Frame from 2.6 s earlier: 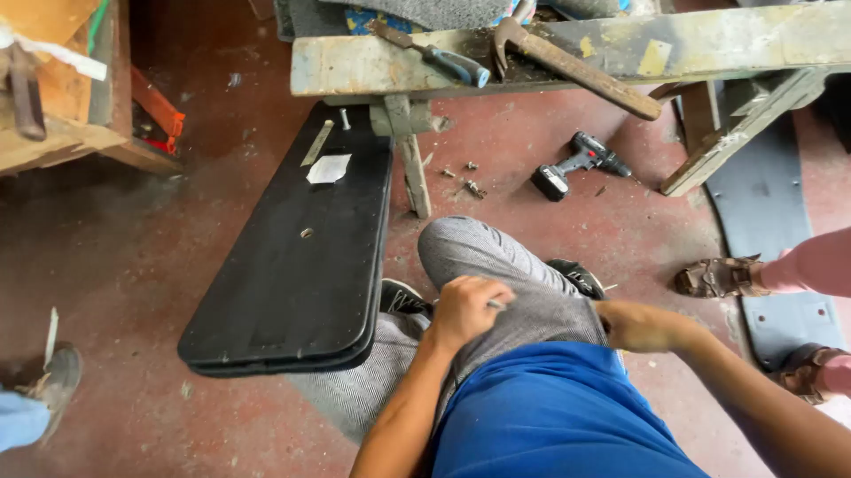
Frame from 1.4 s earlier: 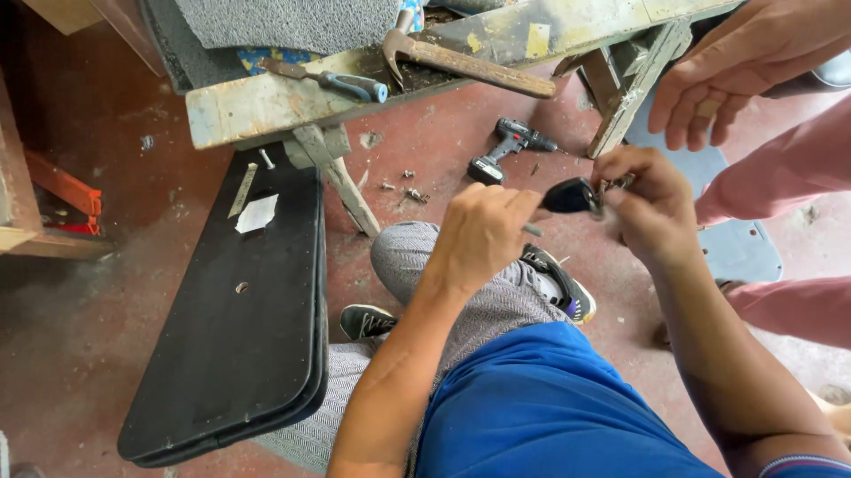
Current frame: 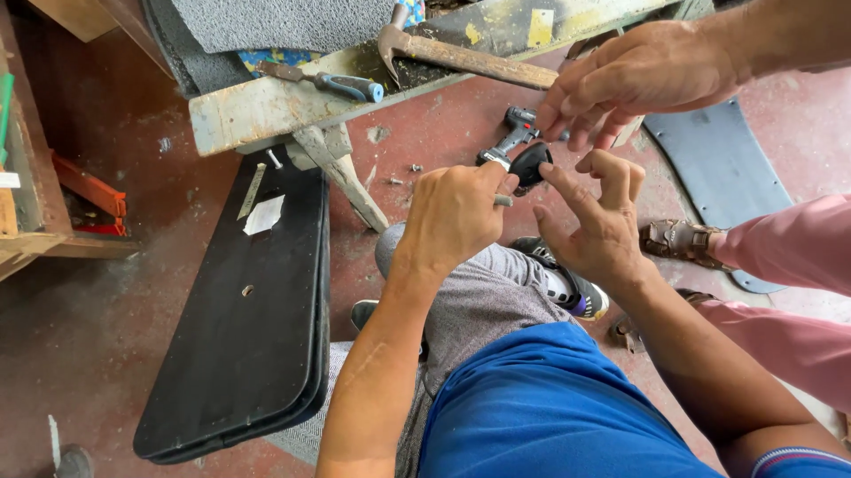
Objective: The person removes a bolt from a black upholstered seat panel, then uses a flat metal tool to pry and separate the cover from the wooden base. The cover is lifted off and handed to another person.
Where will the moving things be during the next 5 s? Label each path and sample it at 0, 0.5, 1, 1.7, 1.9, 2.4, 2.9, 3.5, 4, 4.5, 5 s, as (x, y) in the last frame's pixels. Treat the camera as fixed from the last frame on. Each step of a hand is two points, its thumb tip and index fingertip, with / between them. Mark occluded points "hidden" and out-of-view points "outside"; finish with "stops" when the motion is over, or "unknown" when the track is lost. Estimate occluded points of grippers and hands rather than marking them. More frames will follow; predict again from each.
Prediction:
black upholstered seat panel: (247, 295) (247, 295) (247, 295) (247, 295) (269, 305) (268, 312) (279, 314) (198, 412) (324, 362) (323, 372) (323, 365)
silver bolt: (503, 200) (598, 154) (507, 173) (456, 184) (455, 180) (433, 173) (433, 173) (433, 173) hidden hidden hidden
silver bolt: (275, 159) (275, 159) (275, 159) (275, 159) (275, 159) (275, 159) (275, 159) (275, 159) (275, 159) (275, 159) (455, 185)
left hand: (514, 183)/(494, 192) (585, 156)/(583, 149) (548, 184)/(541, 151) (219, 281)/(200, 269) (207, 271)/(187, 285) (220, 239)/(212, 260) (213, 243)/(214, 269) (76, 461)/outside (238, 316)/(212, 343) (244, 311)/(233, 332) (238, 324)/(229, 344)

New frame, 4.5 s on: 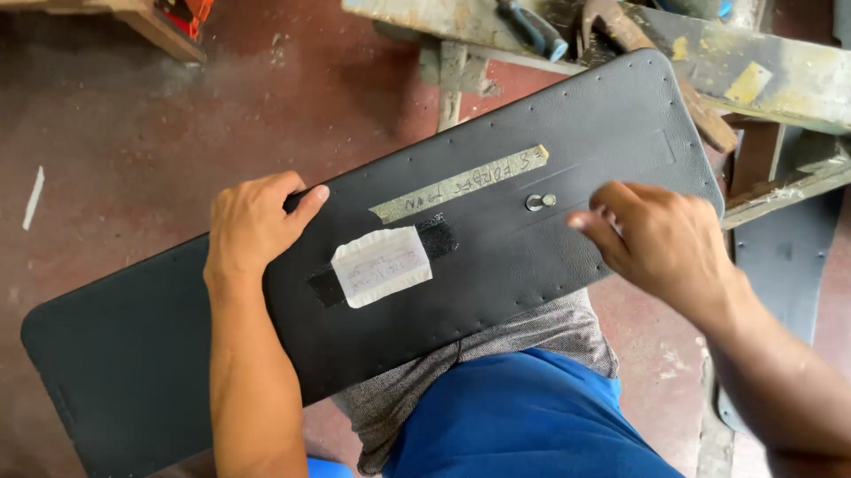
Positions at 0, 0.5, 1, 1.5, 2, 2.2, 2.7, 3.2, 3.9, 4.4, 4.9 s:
black upholstered seat panel: (359, 285) (364, 280) (357, 295) (357, 293) (355, 294) (355, 294) (359, 292) (355, 292) (379, 248) stops
silver bolt: (541, 202) (533, 184) (528, 184) (535, 185) (531, 187) (531, 185) (535, 187) (526, 185) hidden hidden hidden
left hand: (324, 189)/(298, 201) (311, 198)/(288, 211) (310, 203)/(284, 223) (313, 200)/(288, 217) (314, 200)/(288, 217) (314, 200)/(288, 220) (316, 200)/(290, 218) (315, 209)/(293, 215) (273, 210)/(257, 209) unknown
right hand: (573, 226)/(614, 226) (523, 189)/(558, 184) (541, 185)/(523, 176) (518, 207)/(553, 182) (529, 187)/(534, 188) (517, 205)/(534, 182) (522, 210)/(535, 181) (532, 193)/(538, 189) (506, 190)/(507, 206) (499, 183)/(491, 191) (497, 190)/(500, 211)

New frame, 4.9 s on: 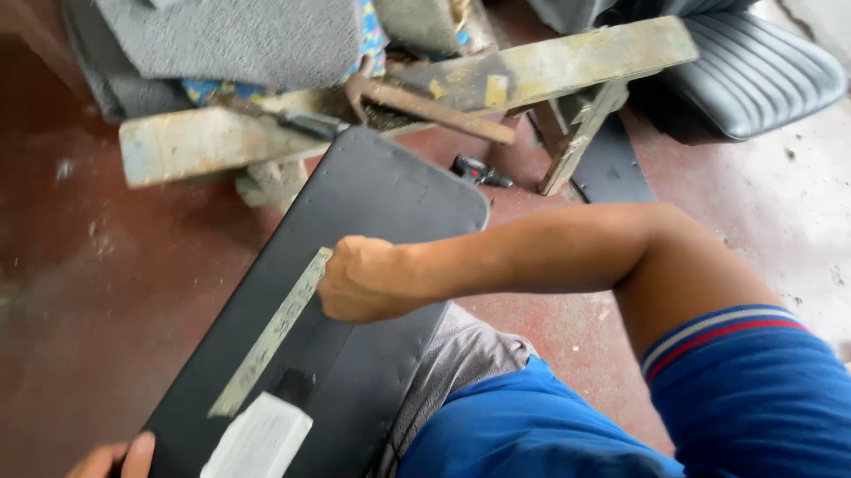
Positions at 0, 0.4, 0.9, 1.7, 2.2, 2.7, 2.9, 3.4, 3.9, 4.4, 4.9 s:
black upholstered seat panel: (279, 398) (260, 476) (259, 476) outside outside outside outside outside (159, 429) (191, 434) outside
silver bolt: hidden (344, 303) (394, 266) (465, 213) (409, 243) (417, 255) hidden hidden hidden hidden (394, 237)
left hand: (145, 434)/(134, 454) (149, 437)/(134, 464) (151, 433)/(135, 462) outside outside outside outside outside outside outside outside
right hand: (346, 290)/(361, 305) (361, 277)/(364, 283) (353, 298)/(356, 297) (474, 216)/(467, 204) (413, 245)/(408, 239) (413, 248)/(411, 247) (404, 240)/(402, 240) (406, 184)/(405, 194) (438, 61)/(405, 48) (320, 271)/(306, 227) (310, 305)/(296, 273)

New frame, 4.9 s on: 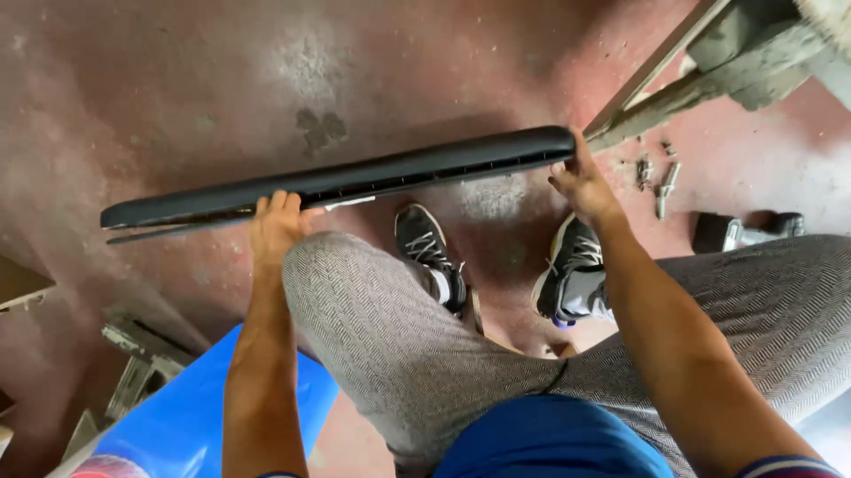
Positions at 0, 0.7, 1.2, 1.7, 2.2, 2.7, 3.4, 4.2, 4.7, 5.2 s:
black upholstered seat panel: (346, 183) (360, 191) (354, 204) (344, 202) (341, 205) (344, 200) (350, 209) (380, 196) (401, 181) (344, 197)
flat chisel with blue and black handle: hidden hidden hidden hidden (611, 236) (577, 227) (671, 215) hidden hidden (631, 167)
left hand: (324, 210)/(295, 211) (523, 184)/(498, 143) (531, 184)/(498, 161) (530, 183)/(506, 151) (528, 173)/(508, 158) (541, 176)/(504, 156) (528, 192)/(496, 159) (538, 184)/(512, 153) (547, 177)/(518, 140) (522, 180)/(493, 155)
right hand: (550, 166)/(574, 126) (555, 165)/(565, 158) (737, 121)/(713, 158) (801, 221)/(803, 199) (642, 246)/(650, 239) (597, 266)/(612, 233) (702, 236)/(687, 205) unknown

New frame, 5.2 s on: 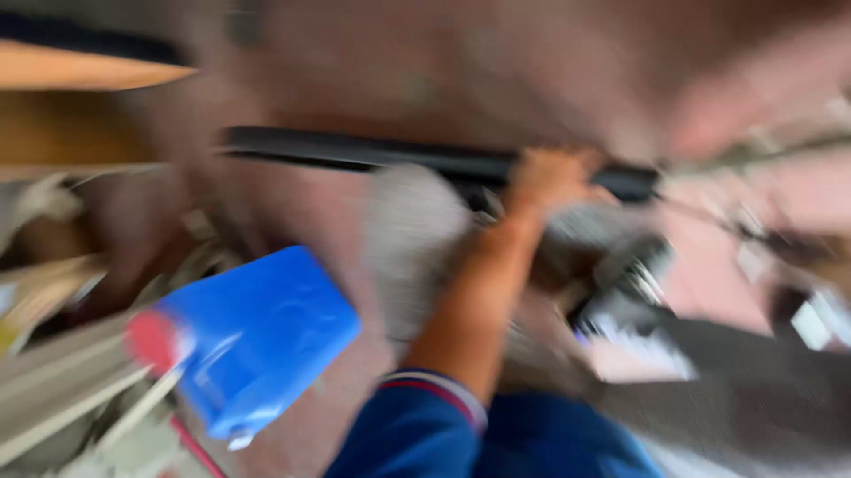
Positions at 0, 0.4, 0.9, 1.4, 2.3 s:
black upholstered seat panel: (439, 162) (452, 177) (465, 175) (487, 173) (629, 281)
flat chisel with blue and black handle: (738, 228) (725, 289) (789, 298) (766, 260) outside
left hand: (613, 203)/(593, 170) (614, 216)/(601, 174) (596, 217)/(611, 177) (596, 207)/(627, 181) (510, 309)/(635, 251)
right hand: (778, 262)/(773, 242) (731, 317)/(741, 284) (793, 335)/(808, 319) (763, 310)/(773, 301) (812, 286)/(820, 290)

